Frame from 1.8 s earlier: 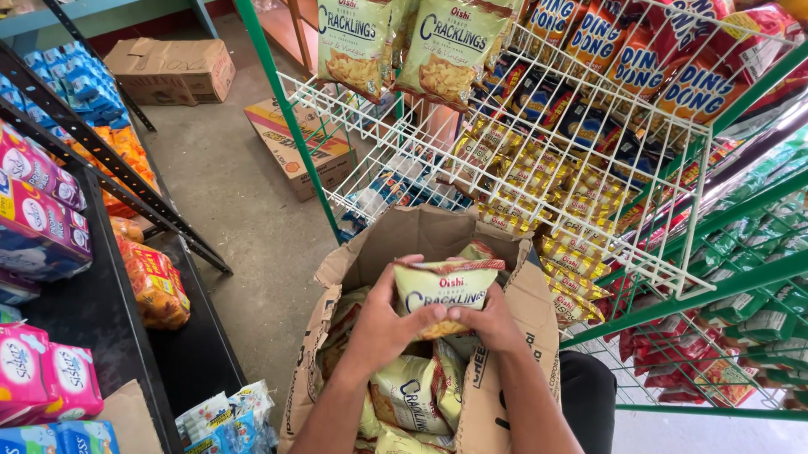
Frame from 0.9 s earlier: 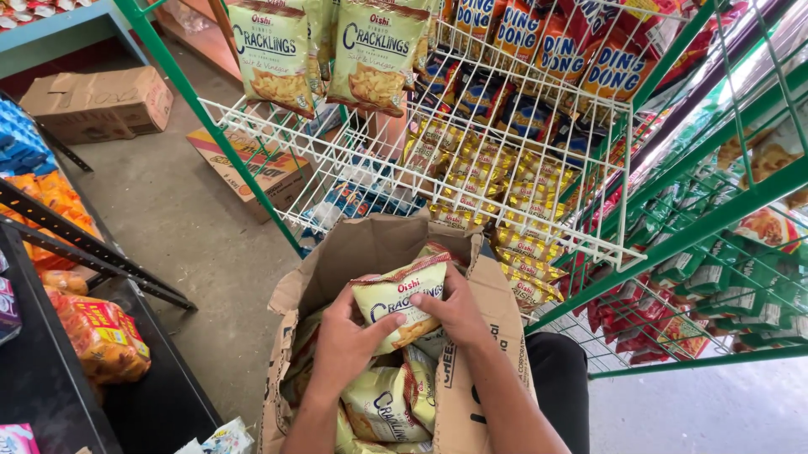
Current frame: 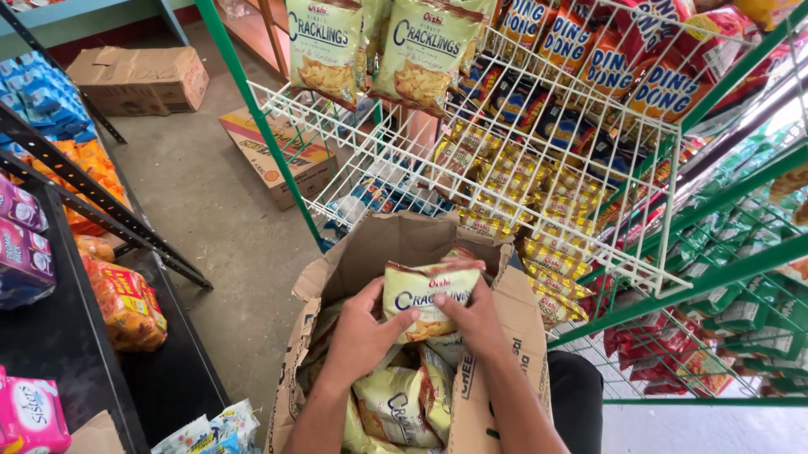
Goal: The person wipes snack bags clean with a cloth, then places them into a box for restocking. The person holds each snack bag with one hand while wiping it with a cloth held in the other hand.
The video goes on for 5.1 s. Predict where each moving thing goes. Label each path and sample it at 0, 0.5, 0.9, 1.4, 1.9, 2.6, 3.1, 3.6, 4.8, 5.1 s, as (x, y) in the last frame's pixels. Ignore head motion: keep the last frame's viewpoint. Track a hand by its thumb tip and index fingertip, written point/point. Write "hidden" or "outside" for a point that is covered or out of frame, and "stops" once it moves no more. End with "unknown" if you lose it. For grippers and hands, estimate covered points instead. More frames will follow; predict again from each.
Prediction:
pale green Oishi Cracklings snack bag: (429, 299) (413, 261) (428, 116) (421, 45) (402, 51) (406, 43) (404, 41) (403, 42) (409, 37) (401, 41)
left hand: (416, 313)/(411, 285) (396, 274)/(393, 238) (387, 116)/(392, 94) (394, 80)/(391, 79) (393, 90)/(385, 84) (394, 82)/(390, 75) (400, 92)/(390, 77) (403, 97)/(399, 88) (389, 81)/(364, 27) (388, 91)/(364, 35)
right hand: (438, 297)/(446, 265) (418, 293)/(444, 210) (422, 141)/(454, 77) (419, 64)/(449, 34) (405, 81)/(425, 46) (408, 86)/(448, 36) (409, 89)/(406, 80) (405, 92)/(409, 85) (419, 85)/(428, 74) (401, 100)/(414, 78)

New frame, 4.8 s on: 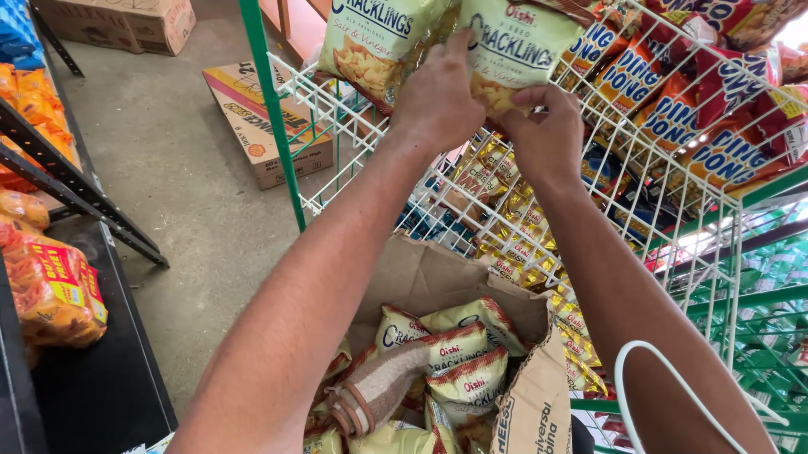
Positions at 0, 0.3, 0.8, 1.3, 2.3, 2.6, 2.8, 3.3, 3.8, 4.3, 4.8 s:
pale green Oishi Cracklings snack bag: (515, 55) (504, 57) (504, 63) (504, 58) (502, 57) (505, 63) (500, 59) (607, 100) stops
beige and brown striped cloth: (376, 387) (376, 387) (376, 387) (376, 387) (376, 387) (376, 387) (376, 387) (376, 387) (412, 359) (420, 350) (415, 367)
left hand: (476, 104)/(461, 28) (469, 114)/(455, 38) (466, 113)/(455, 47) (472, 98)/(463, 73) (467, 114)/(455, 71) (467, 91)/(475, 64) (481, 83)/(478, 74) (524, 210)/(531, 192) (425, 387)/(405, 364) (453, 366)/(442, 348) (438, 386)/(447, 361)
right hand: (507, 116)/(520, 104) (484, 130)/(504, 105) (490, 137)/(487, 112) (493, 136)/(493, 123) (473, 135)/(491, 66) (471, 137)/(469, 84) (484, 142)/(485, 90) (452, 325)/(448, 312) (461, 331)/(452, 317) (455, 374)/(450, 333) (448, 381)/(438, 345)

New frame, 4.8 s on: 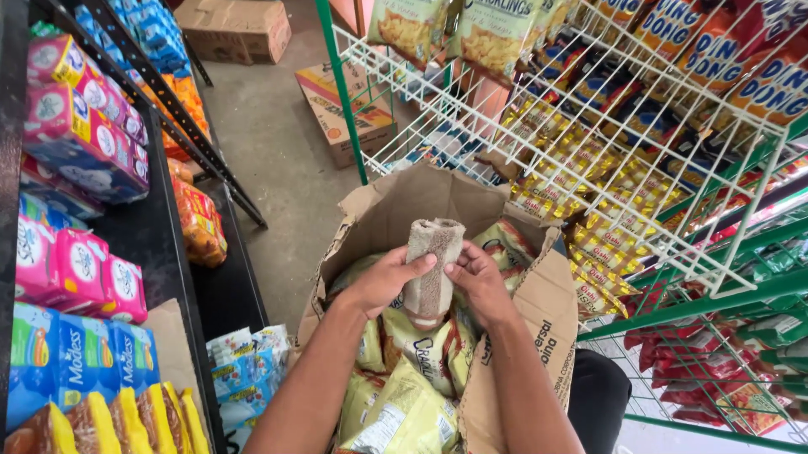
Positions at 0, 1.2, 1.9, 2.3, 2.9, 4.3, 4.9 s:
beige and brown striped cloth: (431, 269) (419, 269) (422, 229) (401, 258) (429, 258) (402, 249) (402, 254)
pale green Oishi Cracklings snack bag: hidden (435, 318) (483, 229) (479, 249) (472, 246) (466, 256) (464, 255)
left hand: (431, 259)/(445, 250) (429, 285)/(427, 258) (445, 225)/(436, 209) (415, 246)/(410, 236) (455, 252)/(453, 235) (421, 268)/(421, 246) (425, 257)/(426, 238)
right hand: (446, 265)/(441, 242) (430, 311)/(430, 257) (493, 270)/(490, 227) (483, 259)/(487, 240) (482, 253)/(476, 237) (466, 269)/(477, 233) (463, 269)/(474, 233)

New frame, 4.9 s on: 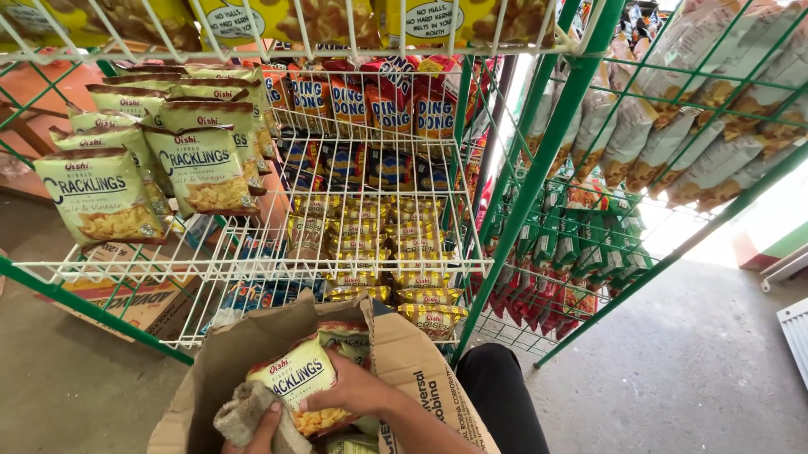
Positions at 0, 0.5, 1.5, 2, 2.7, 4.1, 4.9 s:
beige and brown striped cloth: (256, 417) (224, 396) (305, 381) (288, 398) (280, 414) (303, 405) (275, 408)
left hand: (278, 405)/(268, 386) (260, 400)/(228, 387) (319, 389)/(281, 371) (297, 396)/(264, 379) (291, 407)/(263, 385) (311, 404)/(282, 382) (288, 406)/(259, 386)
right hand: (302, 408)/(296, 362) (310, 402)/(310, 347) (313, 399)/(308, 354) (313, 414)/(309, 366) (314, 412)/(312, 362) (311, 412)/(309, 363) (314, 420)/(305, 369)

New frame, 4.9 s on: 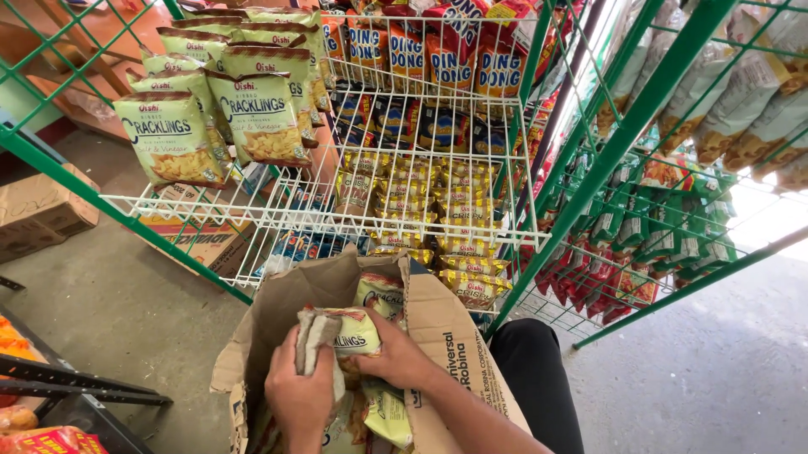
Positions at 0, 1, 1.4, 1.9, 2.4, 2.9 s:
beige and brown striped cloth: (318, 346) (317, 340) (323, 343) (358, 344) (346, 349) (314, 353)
left hand: (329, 345)/(305, 323) (327, 339)/(299, 321) (333, 341)/(308, 320) (363, 347)/(340, 320) (349, 347)/(328, 322) (322, 342)/(303, 323)

